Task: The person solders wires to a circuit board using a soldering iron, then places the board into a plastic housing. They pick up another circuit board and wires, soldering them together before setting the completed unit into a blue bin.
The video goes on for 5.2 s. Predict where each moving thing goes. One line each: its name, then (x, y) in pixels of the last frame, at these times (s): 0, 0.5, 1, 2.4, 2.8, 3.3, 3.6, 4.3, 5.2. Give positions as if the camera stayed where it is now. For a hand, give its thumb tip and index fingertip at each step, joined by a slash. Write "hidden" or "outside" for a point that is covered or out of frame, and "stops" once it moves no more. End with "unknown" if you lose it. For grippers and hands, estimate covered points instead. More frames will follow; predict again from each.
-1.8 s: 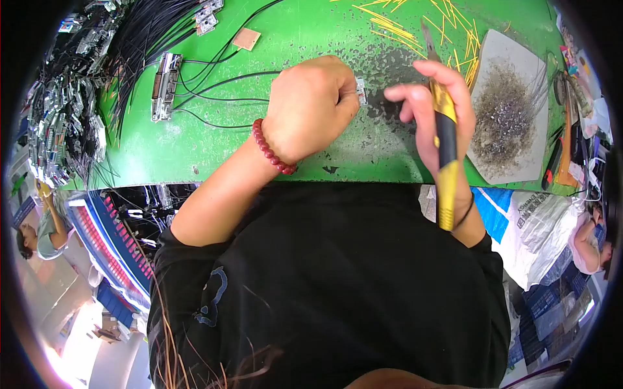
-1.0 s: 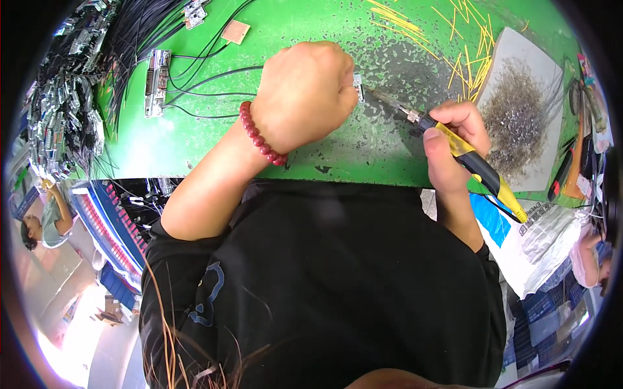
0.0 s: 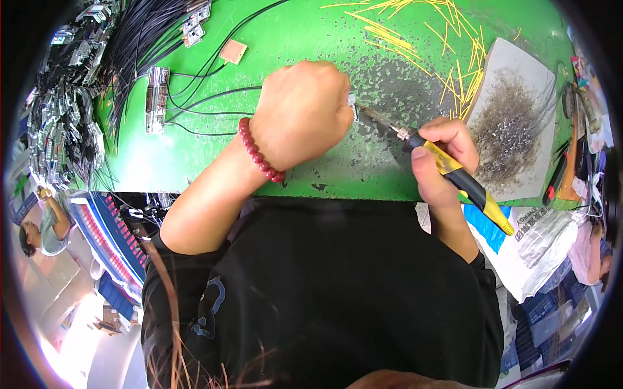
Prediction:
yellow and black soldering iron: (440, 161) (441, 165) (454, 168) (408, 76) (395, 66) (397, 104) (411, 123) (399, 103) (381, 128)
black wires attached to a chrome strip: (219, 112) (215, 113) (215, 113) (176, 124) (178, 128) (181, 124) (181, 126) (184, 128) (216, 119)
left hand: (334, 103)/(327, 105) (336, 103)/(327, 106) (333, 105)/(324, 107) (286, 90)/(278, 85) (300, 87)/(298, 76) (310, 96)/(306, 91) (306, 95)/(301, 95) (310, 116)/(304, 111) (332, 120)/(332, 117)
right hand: (411, 150)/(424, 135) (410, 154)/(426, 139) (428, 154)/(448, 139) (335, 51)/(349, 9) (323, 40)/(339, 3) (337, 82)/(345, 50) (351, 98)/(372, 69) (331, 104)/(342, 48) (357, 133)/(344, 99)

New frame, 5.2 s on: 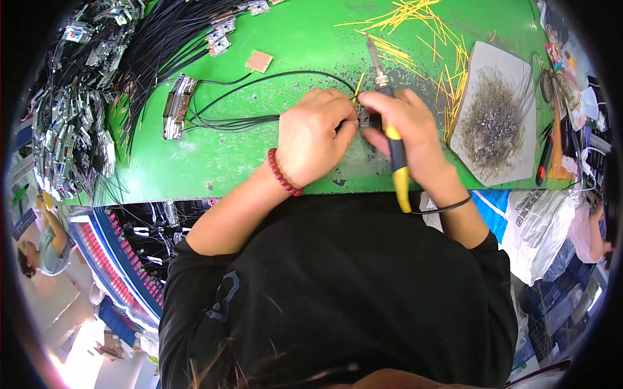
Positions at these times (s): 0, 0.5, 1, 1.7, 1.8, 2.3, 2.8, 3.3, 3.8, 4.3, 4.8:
yellow and black soldering iron: (391, 124) (515, 175) (535, 189) (531, 185) (531, 182) (456, 169) (442, 167) (441, 170) (442, 168) (439, 165) (442, 160)
black wires attached to a chrome strip: (243, 122) (253, 117) (262, 117) (257, 120) (260, 120) (253, 121) (249, 121) stops
left hand: (348, 121)/(349, 118) (345, 122)/(344, 119) (336, 123)/(340, 121) (335, 123)/(335, 120) (338, 122)/(337, 119) (353, 120)/(350, 117) (352, 118)/(350, 117) unknown
right hand: (371, 132)/(361, 101) (516, 162)/(507, 135) (531, 167)/(532, 164) (529, 167)/(529, 163) (531, 168)/(531, 165) (442, 169)/(446, 149) (423, 161)/(429, 144) (416, 163)/(426, 148) (421, 164)/(430, 145) (417, 162)/(426, 145) (424, 159)/(437, 136)

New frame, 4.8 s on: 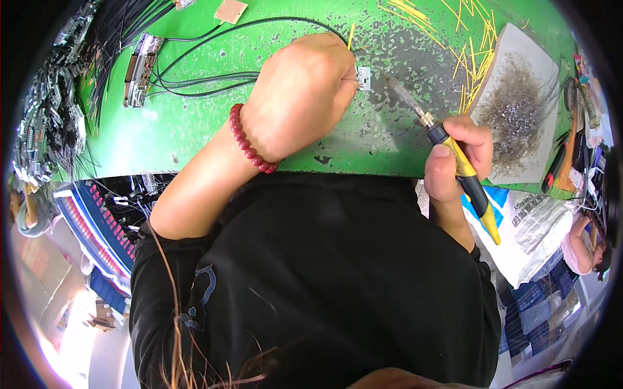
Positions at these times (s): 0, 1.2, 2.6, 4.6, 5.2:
yellow and black soldering iron: (452, 152) (424, 110) (466, 155) (452, 148) (455, 150)
black wires attached to a chrome strip: (214, 82) (199, 80) (217, 80) (223, 71) (215, 76)
right hand: (430, 146)/(450, 121) (383, 83)/(396, 58) (455, 141)/(447, 107) (426, 134)/(441, 119) (431, 139)/(445, 125)

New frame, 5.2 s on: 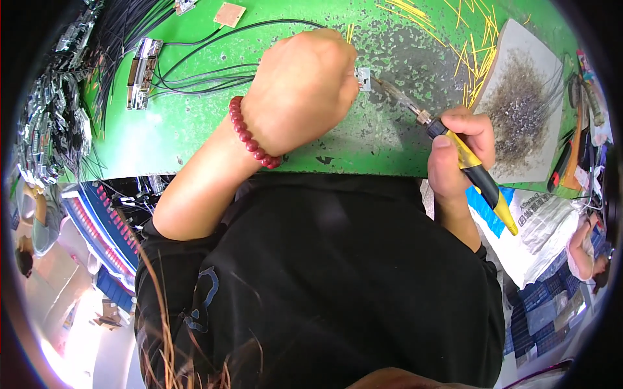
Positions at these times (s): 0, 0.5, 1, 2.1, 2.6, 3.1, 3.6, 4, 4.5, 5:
yellow and black soldering iron: (458, 149) (470, 141) (481, 118) hidden (523, 103) (527, 13) (496, 136) (462, 121) (450, 116) (456, 127)
black plastic housing: hidden hidden hidden outside (399, 60) outside (319, 2) (317, 7) stops
left hand: (342, 73)/(334, 74) (345, 85)/(338, 85) unknown
right hand: (433, 138)/(448, 123) (435, 110)/(447, 79) (462, 89)/(461, 71) unknown

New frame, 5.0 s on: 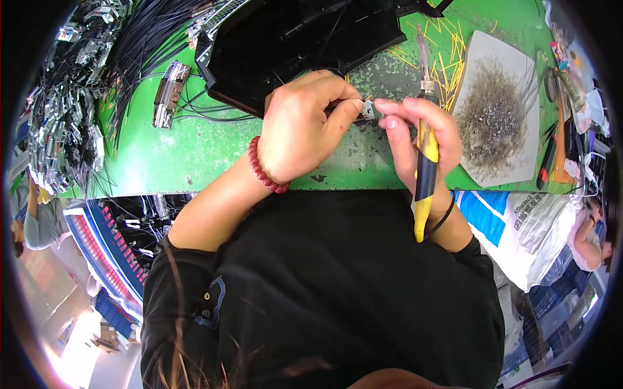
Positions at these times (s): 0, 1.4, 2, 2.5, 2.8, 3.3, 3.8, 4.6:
yellow and black soldering iron: (427, 136) (425, 123) (415, 123) (392, 126) (395, 123) (544, 203) (534, 191) (495, 175)
black plastic housing: (307, 47) (308, 49) (304, 50) (287, 58) stops
left hand: (356, 104)/(352, 102) (356, 108)/(348, 108) (354, 111)/(346, 110) (344, 107)/(341, 108) (347, 104)/(342, 107) (334, 107)/(329, 111) (334, 107)/(332, 109) (349, 103)/(342, 106)
right hand: (388, 119)/(400, 102) (382, 108)/(399, 81) (380, 114)/(383, 86) (371, 119)/(370, 91) (372, 116)/(372, 88) (550, 186)/(544, 163) (532, 168)/(533, 165) (486, 162)/(485, 151)

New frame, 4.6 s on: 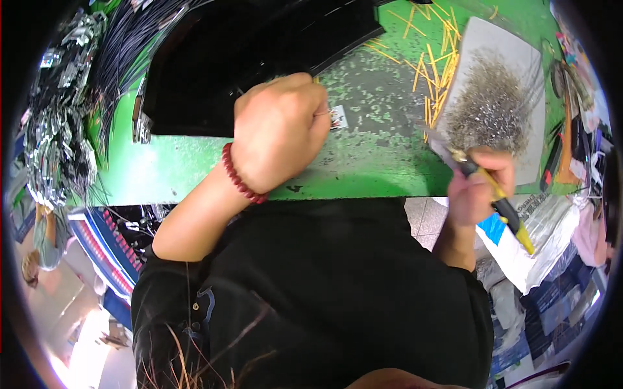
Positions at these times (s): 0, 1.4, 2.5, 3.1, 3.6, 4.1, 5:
yellow and black soldering iron: (487, 185) (426, 172) (419, 176) (406, 155) (418, 184) (411, 182) (419, 180)
black plastic housing: (258, 56) (258, 56) (258, 56) (251, 61) (247, 68) (245, 73) (245, 73)
right hand: (477, 171)/(477, 156) (401, 162)/(414, 141) (392, 163)/(409, 145) (368, 146)/(374, 117) (389, 172)/(401, 150) (381, 169)/(394, 152) (390, 167)/(403, 151)

